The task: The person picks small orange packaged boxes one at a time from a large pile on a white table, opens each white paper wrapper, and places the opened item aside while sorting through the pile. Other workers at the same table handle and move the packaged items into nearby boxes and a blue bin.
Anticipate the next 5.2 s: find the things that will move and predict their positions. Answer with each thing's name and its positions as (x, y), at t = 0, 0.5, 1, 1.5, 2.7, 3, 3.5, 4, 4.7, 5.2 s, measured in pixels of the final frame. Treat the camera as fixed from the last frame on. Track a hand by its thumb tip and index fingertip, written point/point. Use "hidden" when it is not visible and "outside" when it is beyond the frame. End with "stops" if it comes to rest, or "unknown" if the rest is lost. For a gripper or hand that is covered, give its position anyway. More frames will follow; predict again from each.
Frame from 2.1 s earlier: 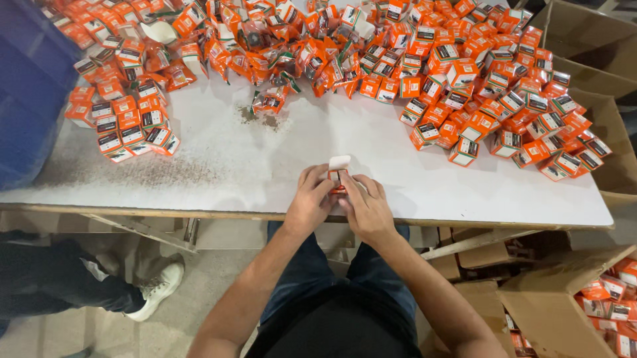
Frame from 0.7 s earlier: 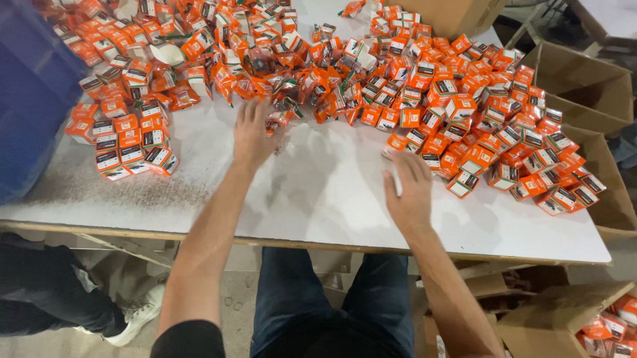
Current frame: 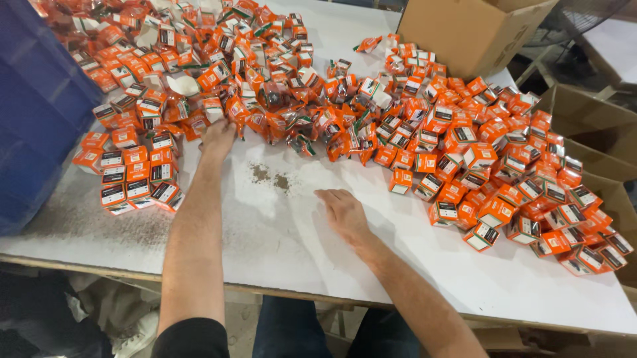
orange plastic packet: (338, 204) (360, 209) (361, 231) (362, 255) (350, 261) (356, 265) hidden hidden hidden hidden
small orange carton: (213, 110) (315, 230) (341, 250) (339, 239) (350, 254) (354, 253) (353, 256) (355, 259) (425, 207) (424, 203)
small orange carton: hidden hidden hidden hidden hidden hidden (381, 103) (381, 103) (381, 103) (388, 90)
left hand: (238, 115)/(232, 108) (288, 212)/(303, 209) (328, 249)/(344, 244) (343, 259)/(338, 238) (348, 268)/(341, 242) (343, 271)/(350, 256) (347, 273)/(344, 258) (348, 273)/(342, 253) (355, 223)/(357, 196) (389, 99)/(394, 66)
right hand: (326, 202)/(318, 194) (354, 185)/(353, 173) (353, 233)/(350, 224) (349, 250)/(356, 232) (354, 266)/(355, 251) (353, 268)/(357, 245) (359, 252)/(362, 239) (352, 262)/(354, 251) (419, 232)/(431, 212) (398, 276)/(405, 264)

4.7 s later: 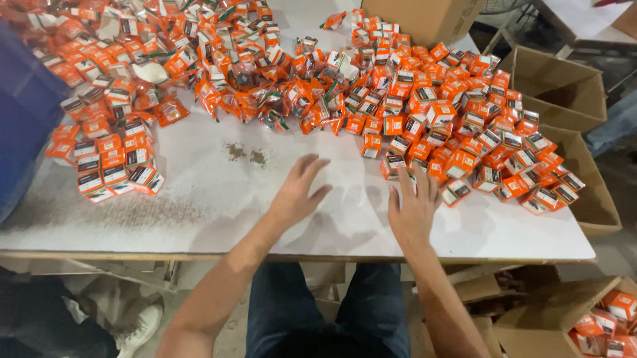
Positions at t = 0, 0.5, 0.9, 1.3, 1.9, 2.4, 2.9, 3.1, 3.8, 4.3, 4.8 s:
small orange carton: (342, 68) (350, 58) (346, 78) (321, 115) (290, 176) (300, 217) (339, 235) (335, 232) (328, 226) stops
bunch of orange plastic packets: (301, 104) (301, 104) (302, 101) (278, 145) (282, 162) stops
orange plastic packet: hidden hidden hidden (299, 191) (294, 232) (342, 238) (360, 223) (355, 224) (349, 223) (357, 225) (334, 219)
left hand: (331, 188)/(329, 161) (354, 69)/(355, 35) (345, 91)/(345, 74) (320, 131)/(316, 113) (301, 192)/(289, 181) (313, 230)/(295, 205) (328, 244)/(329, 227) (325, 247)/(324, 232) (311, 236)/(316, 221) (336, 242)/(329, 220) (337, 247)/(329, 210)
right hand: (391, 190)/(400, 170) (376, 234)/(381, 222) (375, 236)/(379, 227) (338, 211)/(339, 192) (300, 240)/(293, 221) (342, 234)/(338, 225) (349, 219)/(355, 209) (347, 220)/(349, 210) (342, 220)/(346, 217) (347, 231)/(359, 205) (346, 245)/(332, 225)

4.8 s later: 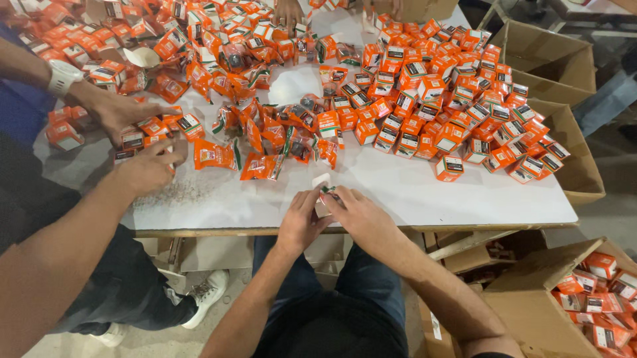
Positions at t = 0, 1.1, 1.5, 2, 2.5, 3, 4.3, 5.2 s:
small orange carton: (323, 199) (327, 206) (331, 202) (332, 201) (329, 202) (330, 202) (397, 158) (397, 158)
orange plastic packet: (329, 194) (327, 207) (329, 205) (331, 203) hidden hidden hidden hidden
orange plastic packet: (261, 167) (261, 167) (261, 167) (261, 167) (261, 167) (261, 167) (306, 188) (353, 218)
small orange carton: (328, 124) (328, 124) (328, 124) (328, 124) (328, 124) (328, 124) (328, 124) (334, 111)
left hand: (334, 221)/(324, 186) (332, 223)/(324, 196) (328, 224)/(324, 202) (330, 221)/(325, 202) (328, 220)/(324, 201) (331, 220)/(319, 197) (304, 195)/(302, 184) (345, 124)/(350, 120)
right hand: (341, 218)/(328, 199) (336, 212)/(332, 201) (334, 202)/(333, 197) (348, 212)/(349, 196) (331, 210)/(330, 200) (337, 206)/(331, 195) (320, 215)/(323, 183) (353, 213)/(343, 199)

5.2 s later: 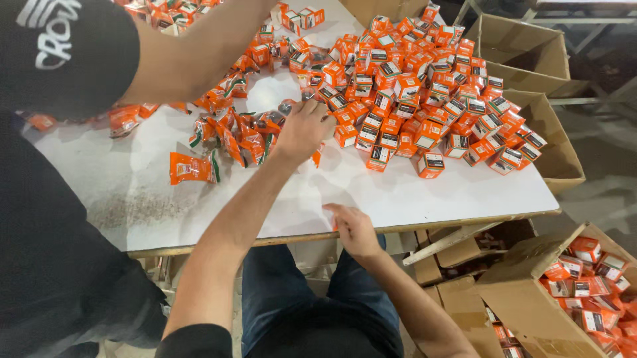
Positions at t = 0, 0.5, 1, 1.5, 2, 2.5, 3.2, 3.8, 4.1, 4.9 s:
orange plastic packet: (334, 223) (338, 203) (338, 210) (314, 206) (318, 205) (321, 204) hidden hidden hidden hidden
small orange carton: (311, 115) (315, 206) (316, 202) (311, 203) (317, 202) (323, 203) (320, 204) (321, 209) (322, 212) hidden
orange plastic packet: (317, 156) (317, 156) (317, 156) (317, 156) (317, 156) (317, 156) (317, 156) (317, 156) (317, 156) (304, 185)
left hand: (324, 127)/(328, 123) (307, 200)/(297, 195) (320, 217)/(309, 196) (320, 219)/(309, 188) (318, 223)/(311, 197) (319, 222)/(315, 208) (317, 224)/(316, 209) (318, 223)/(312, 207) (318, 223)/(318, 216) (270, 143)/(266, 132)
right hand: (339, 217)/(327, 203) (329, 198)/(332, 183) (330, 213)/(338, 192) (312, 206)/(318, 199) (317, 220)/(320, 193) (340, 216)/(351, 191) (327, 211)/(326, 195) (325, 215)/(321, 204) (327, 226)/(323, 210) (301, 191)/(309, 181)

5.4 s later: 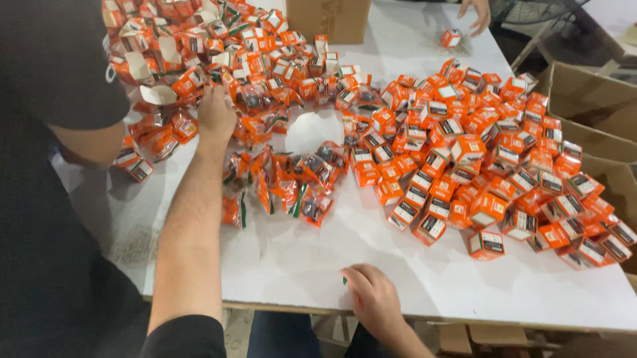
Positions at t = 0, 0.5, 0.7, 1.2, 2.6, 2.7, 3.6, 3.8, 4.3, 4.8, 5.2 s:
orange plastic packet: (346, 281) (374, 285) (383, 285) (378, 276) (346, 276) (343, 272) (352, 271) hidden hidden hidden hidden
small orange carton: (217, 82) (225, 82) (309, 152) (347, 272) (344, 267) (344, 266) (352, 263) (347, 260) (349, 273) (347, 272) (419, 188)
left hand: (232, 86)/(228, 79) (236, 87)/(243, 80) (299, 163)/(314, 158) (325, 286)/(335, 272) (346, 281)/(342, 254) (346, 283)/(341, 252) (345, 286)/(346, 273) (343, 287)/(342, 275) (341, 287)/(334, 267) (340, 289)/(342, 282) (344, 289)/(338, 268)
right hand: (354, 285)/(346, 271) (366, 278)/(362, 262) (374, 270)/(365, 250) (367, 264)/(371, 249) (354, 283)/(350, 267) (352, 271)/(349, 258) (361, 277)/(367, 255) (352, 277)/(351, 265) (351, 283)/(350, 267) (353, 286)/(348, 273) (420, 212)/(436, 191)

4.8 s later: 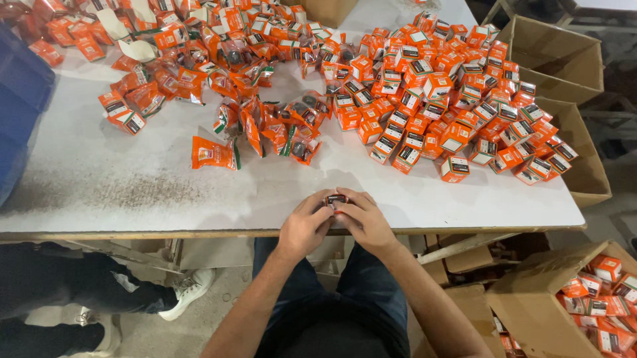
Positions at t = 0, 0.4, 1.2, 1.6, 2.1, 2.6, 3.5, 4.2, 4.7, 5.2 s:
small orange carton: (335, 203) (395, 120) hidden hidden hidden hidden hidden hidden hidden hidden
orange plastic packet: hidden hidden (323, 144) (349, 223) (349, 211) (350, 197) (365, 201) (352, 191) (340, 206) (343, 202)
small orange carton: hidden hidden hidden (294, 18) (266, 36) (341, 173) (343, 204) stops
left hand: (330, 219)/(331, 210) (334, 218)/(328, 198) (294, 136)/(288, 118) (301, 43)/(301, 25) (297, 49)/(300, 29) (336, 188)/(339, 158) (328, 217)/(334, 206) (339, 217)/(338, 183) (339, 220)/(339, 190) (339, 222)/(339, 194)
right hand: (341, 216)/(336, 204) (397, 143)/(410, 121) (326, 150)/(332, 144) (338, 220)/(349, 209) (359, 215)/(355, 203) (345, 192)/(348, 171) (355, 196)/(357, 187) (347, 205)/(358, 178) (350, 218)/(347, 195) (348, 203)/(346, 196)

